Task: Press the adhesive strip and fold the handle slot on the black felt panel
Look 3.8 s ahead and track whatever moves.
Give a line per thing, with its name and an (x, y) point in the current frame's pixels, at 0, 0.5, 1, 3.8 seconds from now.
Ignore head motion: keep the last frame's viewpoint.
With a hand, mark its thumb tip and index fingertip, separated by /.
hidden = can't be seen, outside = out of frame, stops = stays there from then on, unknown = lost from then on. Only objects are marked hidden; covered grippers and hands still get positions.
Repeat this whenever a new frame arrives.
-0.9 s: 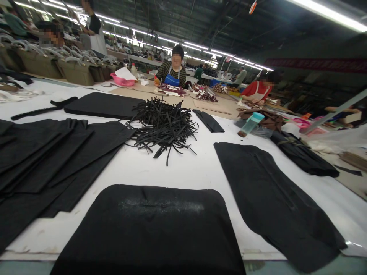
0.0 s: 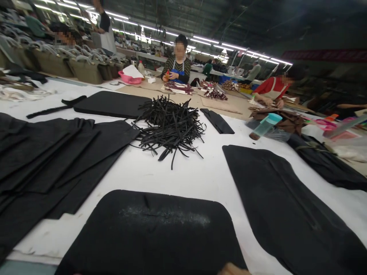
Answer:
black felt panel with handle slot: (160, 240) (160, 241) (162, 248) (162, 233)

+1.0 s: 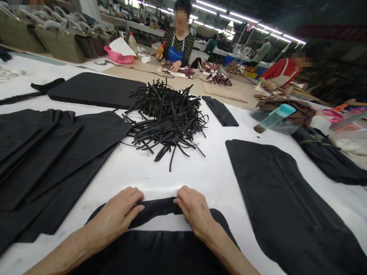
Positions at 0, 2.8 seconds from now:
black felt panel with handle slot: (161, 246) (160, 236)
right hand: (177, 200)/(179, 204) (237, 239)/(219, 226)

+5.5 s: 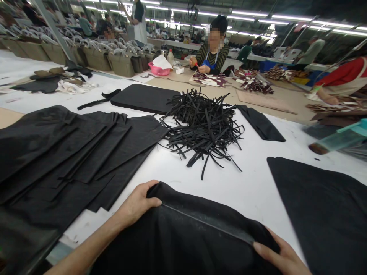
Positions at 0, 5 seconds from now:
black felt panel with handle slot: (186, 241) (193, 247)

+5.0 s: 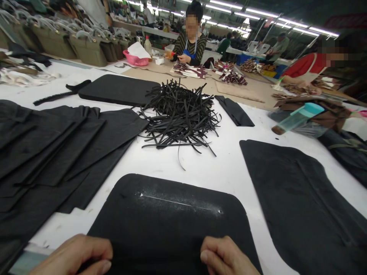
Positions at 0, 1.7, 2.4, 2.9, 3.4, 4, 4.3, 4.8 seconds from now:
thin black strip: hidden (180, 209) (175, 209) (171, 209) (177, 208) (180, 208) stops

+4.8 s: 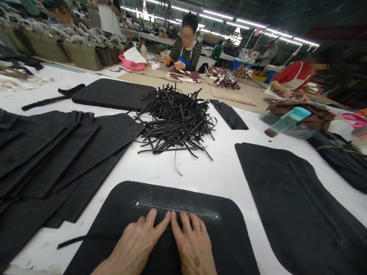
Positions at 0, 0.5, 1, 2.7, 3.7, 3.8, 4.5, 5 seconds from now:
thin black strip: (106, 238) (65, 250) (157, 231) (179, 207) (182, 205) (185, 206) (186, 207) (182, 205)
left hand: (142, 233)/(168, 213) (102, 229)/(129, 211) (140, 237)/(146, 234) (133, 198)/(132, 203) (129, 212)/(147, 200) (130, 216)/(151, 201) unknown
right hand: (180, 229)/(171, 214) (221, 239)/(207, 224) (192, 246)/(184, 236) (217, 209)/(221, 220) (220, 209)/(224, 218) (220, 210)/(224, 218) (223, 213)/(226, 219) (223, 212)/(228, 220)

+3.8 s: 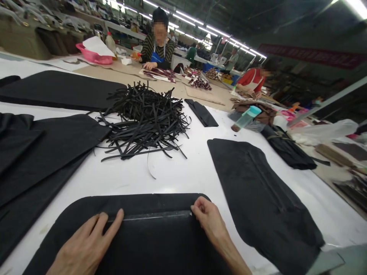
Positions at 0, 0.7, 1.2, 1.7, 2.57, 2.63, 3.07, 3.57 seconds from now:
thin black strip: (156, 212) (159, 211) (150, 212) (134, 220) stops
right hand: (193, 206)/(196, 213) (195, 208)/(197, 214) (195, 207)/(199, 214) (168, 223)/(157, 212) (191, 225)/(175, 213) (194, 224)/(178, 213) (204, 222)/(189, 211) (205, 214)/(197, 210)

